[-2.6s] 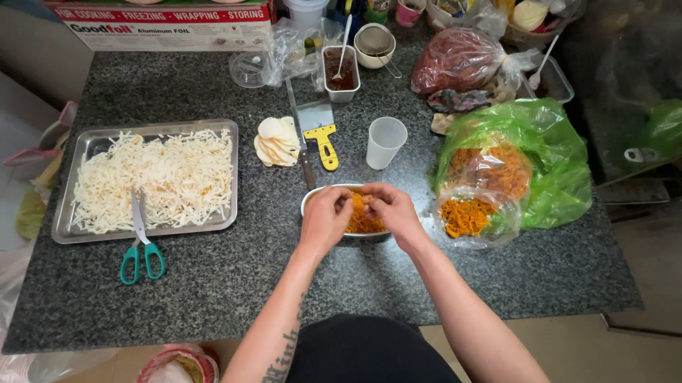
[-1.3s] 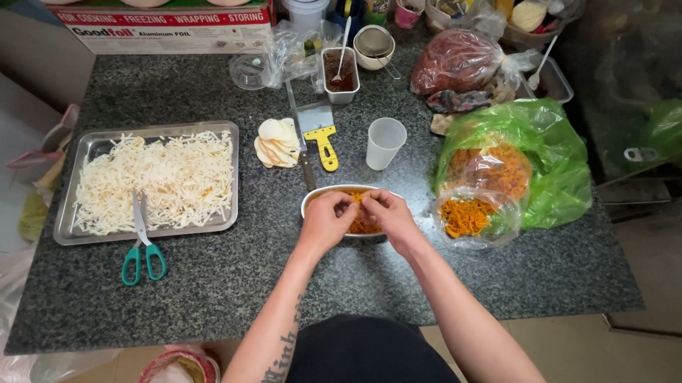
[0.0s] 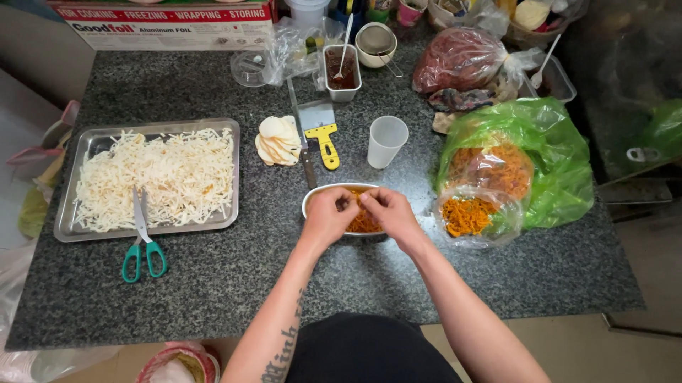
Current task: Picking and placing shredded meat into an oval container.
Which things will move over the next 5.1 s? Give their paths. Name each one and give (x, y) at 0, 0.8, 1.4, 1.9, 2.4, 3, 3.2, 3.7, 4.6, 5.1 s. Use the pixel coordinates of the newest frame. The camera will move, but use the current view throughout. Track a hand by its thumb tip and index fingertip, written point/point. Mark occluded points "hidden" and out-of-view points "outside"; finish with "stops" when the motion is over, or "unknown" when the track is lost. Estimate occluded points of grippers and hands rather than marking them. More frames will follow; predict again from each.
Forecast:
right hand: (362, 197)/(361, 202) (367, 205)/(361, 208) (362, 207)/(360, 206) (365, 204)/(361, 203) (365, 202)/(370, 207) (368, 205)/(368, 186) (373, 202)/(368, 191) (366, 194)/(363, 200) (366, 201)/(365, 212) (363, 207)/(363, 207)

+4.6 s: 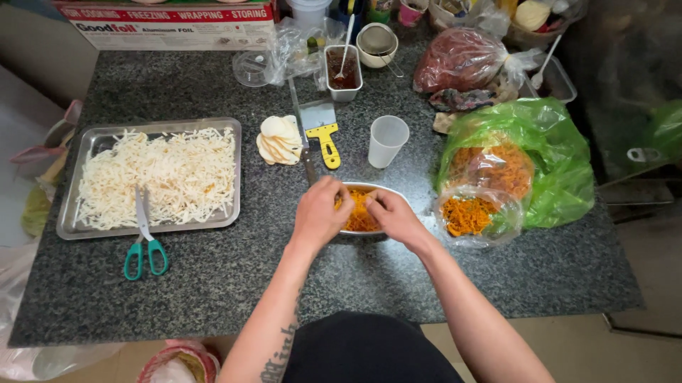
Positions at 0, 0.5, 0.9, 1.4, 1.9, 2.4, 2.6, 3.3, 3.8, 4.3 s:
left hand: (349, 201)/(342, 200) (358, 208)/(354, 204) (359, 209)/(356, 208) (355, 208)/(352, 206) (348, 209)/(344, 208) (342, 204)/(341, 204) (360, 208)/(359, 198) (343, 205)/(345, 203) (323, 208)/(324, 206) (310, 211)/(304, 206)
right hand: (368, 201)/(366, 211) (365, 206)/(364, 206) (364, 206)/(363, 208) (368, 206)/(367, 203) (371, 201)/(368, 204) (383, 194)/(370, 191) (380, 189)/(368, 187) (384, 190)/(370, 182) (369, 201)/(372, 206) (389, 192)/(390, 176)

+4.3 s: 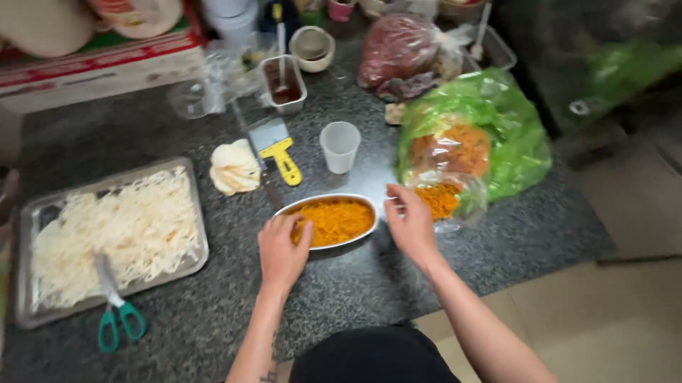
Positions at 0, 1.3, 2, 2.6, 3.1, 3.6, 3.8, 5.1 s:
clump of orange shredded meat: hidden (390, 200) (361, 199) (361, 198) (361, 197) (366, 195) stops
left hand: (309, 225)/(304, 220) (375, 211)/(375, 207) (364, 209)/(362, 195) (346, 199)/(346, 199) (364, 206)/(363, 192) (355, 196)/(354, 195) (363, 198)/(362, 190) (361, 192)/(363, 193)
right hand: (388, 205)/(388, 188) (402, 203)/(394, 195) (366, 201)/(367, 192) (374, 200)/(370, 190) (370, 201)/(369, 193) (376, 195)/(373, 189) (374, 194)/(374, 188) (385, 180)/(378, 183)

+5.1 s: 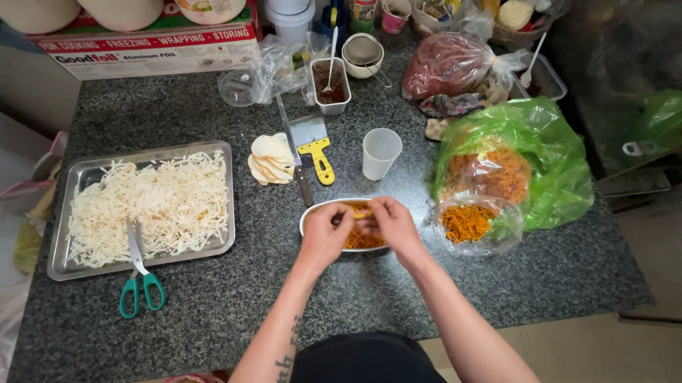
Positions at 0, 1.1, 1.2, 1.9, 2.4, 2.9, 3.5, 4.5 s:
right hand: (375, 201)/(368, 204) (360, 218)/(358, 217) (358, 219)/(357, 218) (359, 219)/(359, 219) (369, 212)/(366, 215) (361, 220)/(360, 219) (367, 213)/(366, 216) (368, 213)/(365, 213)

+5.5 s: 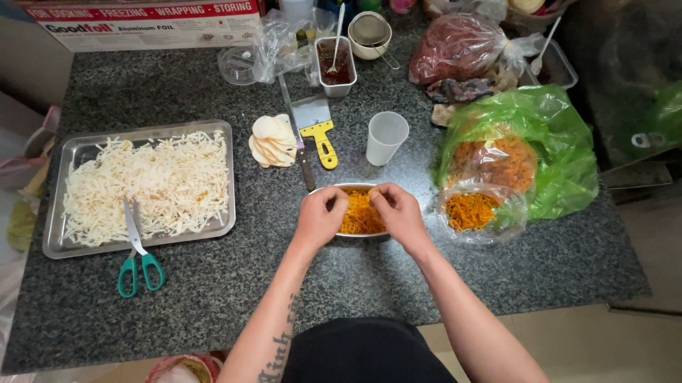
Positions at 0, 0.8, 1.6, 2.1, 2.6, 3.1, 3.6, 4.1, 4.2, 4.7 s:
left hand: (345, 204)/(347, 205) (360, 208)/(356, 206) (362, 212)/(356, 203) (334, 205)/(343, 201) (363, 210)/(365, 201) (351, 202)/(350, 201) (354, 199)/(353, 197) (356, 204)/(357, 201) (354, 202)/(354, 201) (348, 198)/(351, 194)
right hand: (373, 196)/(369, 196) (368, 202)/(365, 208) (369, 201)/(365, 207) (378, 201)/(375, 203) (378, 206)/(371, 183) (365, 197)/(359, 185) (365, 199)/(366, 189) (366, 202)/(358, 187) (367, 203)/(358, 188) (386, 189)/(373, 193)

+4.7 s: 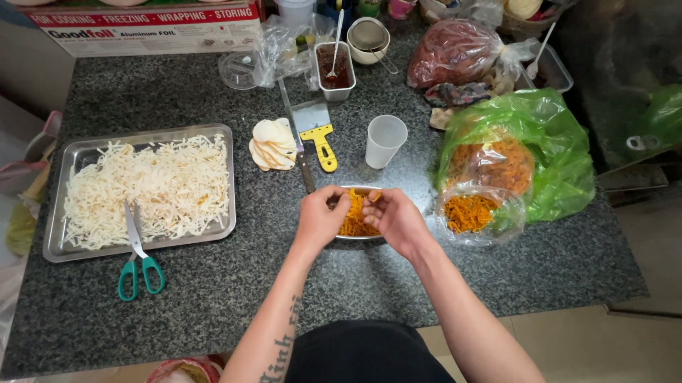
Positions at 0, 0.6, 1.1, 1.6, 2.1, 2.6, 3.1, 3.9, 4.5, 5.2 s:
left hand: (347, 200)/(350, 196) (354, 203)/(351, 201) (358, 206)/(356, 205) (360, 204)/(358, 204) (361, 209)/(358, 206) (352, 204)/(346, 203) (341, 196)/(341, 195) (357, 203)/(358, 200) (344, 196)/(342, 194) (357, 205)/(357, 202)
right hand: (384, 191)/(371, 196) (360, 199)/(359, 198) (365, 200)/(362, 200) (364, 199)/(359, 206) (367, 200)/(364, 205) (361, 203)/(359, 212) (376, 204)/(377, 200) (363, 200)/(361, 205) (373, 204)/(370, 204) (366, 197)/(365, 202)

